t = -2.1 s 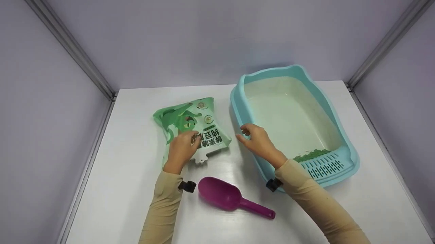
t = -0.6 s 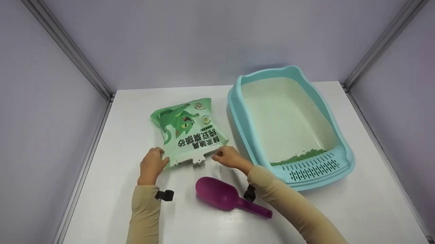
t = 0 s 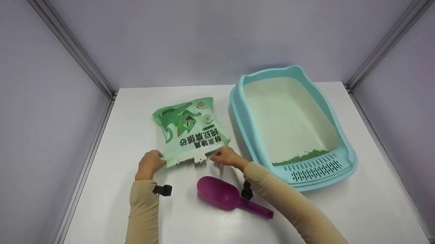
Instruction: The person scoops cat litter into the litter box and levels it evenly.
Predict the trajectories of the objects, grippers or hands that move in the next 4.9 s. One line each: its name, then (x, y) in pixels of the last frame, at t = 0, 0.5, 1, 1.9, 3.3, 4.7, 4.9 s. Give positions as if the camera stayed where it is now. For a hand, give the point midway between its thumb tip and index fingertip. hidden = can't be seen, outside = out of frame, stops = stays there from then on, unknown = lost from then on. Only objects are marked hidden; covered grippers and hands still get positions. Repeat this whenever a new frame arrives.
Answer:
metal bag clip: (199, 155) (199, 155) (199, 156) (199, 156) (204, 158) (214, 164) (214, 165)

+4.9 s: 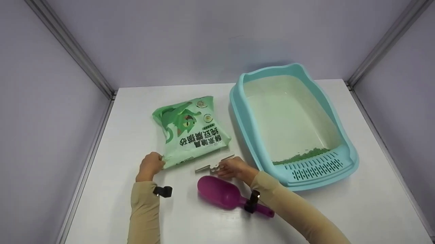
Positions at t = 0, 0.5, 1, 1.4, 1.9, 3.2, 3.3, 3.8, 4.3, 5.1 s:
left hand: (164, 162) (163, 162) (164, 163) (166, 163) (165, 163) (162, 160) (162, 156) (169, 149) (180, 149) (190, 149)
right hand: (218, 164) (223, 165) (226, 168) (228, 169) (226, 168) (226, 163) (226, 163) (222, 161) (218, 159) (212, 153)

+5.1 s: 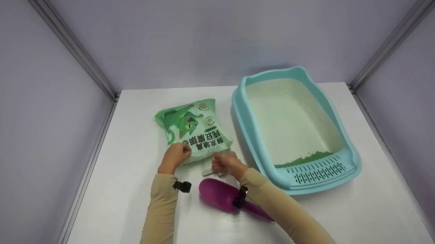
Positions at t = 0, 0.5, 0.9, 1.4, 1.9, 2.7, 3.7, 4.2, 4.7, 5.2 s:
right hand: (214, 156) (213, 153) (214, 156) (214, 160) (216, 161) (226, 156) (228, 164) (232, 169) (237, 175) (236, 184)

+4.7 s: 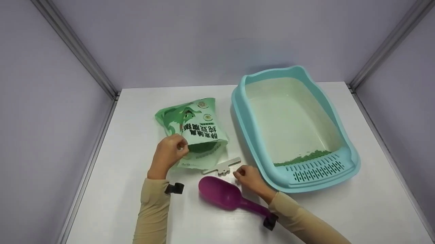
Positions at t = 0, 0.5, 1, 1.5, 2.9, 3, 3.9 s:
purple plastic scoop: (228, 196) (228, 196) (228, 196) (229, 196) (228, 175) (227, 175) (222, 165)
right hand: (236, 173) (236, 183) (241, 196) (247, 207) (245, 192) (244, 191) (235, 179)

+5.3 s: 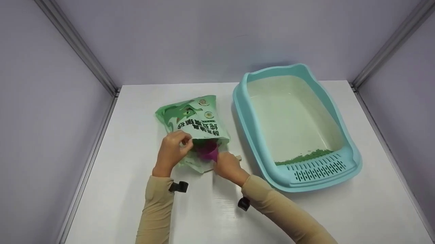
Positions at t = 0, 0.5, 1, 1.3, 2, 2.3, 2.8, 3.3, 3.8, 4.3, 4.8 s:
purple plastic scoop: (209, 150) (208, 149) (207, 150) (210, 151) (216, 160) (218, 163) (222, 163) (230, 160) (238, 152) (244, 147) (250, 139)
right hand: (219, 163) (217, 161) (220, 166) (223, 166) (232, 179) (236, 181) (243, 181) (252, 178) (263, 172) (268, 168) (273, 161)

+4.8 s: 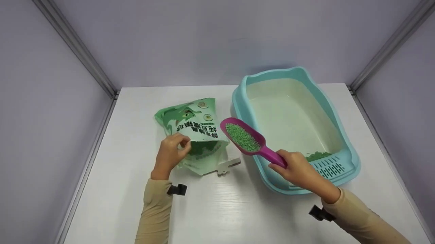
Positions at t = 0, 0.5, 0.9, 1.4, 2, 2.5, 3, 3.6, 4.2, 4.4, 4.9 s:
purple plastic scoop: (249, 141) (255, 138) (265, 130) (272, 125) (281, 116) (285, 113) (283, 112) (289, 109) (294, 108) (296, 109) (304, 110)
right hand: (272, 163) (276, 160) (284, 153) (290, 147) (296, 138) (299, 133) (297, 130) (301, 126) (305, 122) (306, 122) (310, 121)

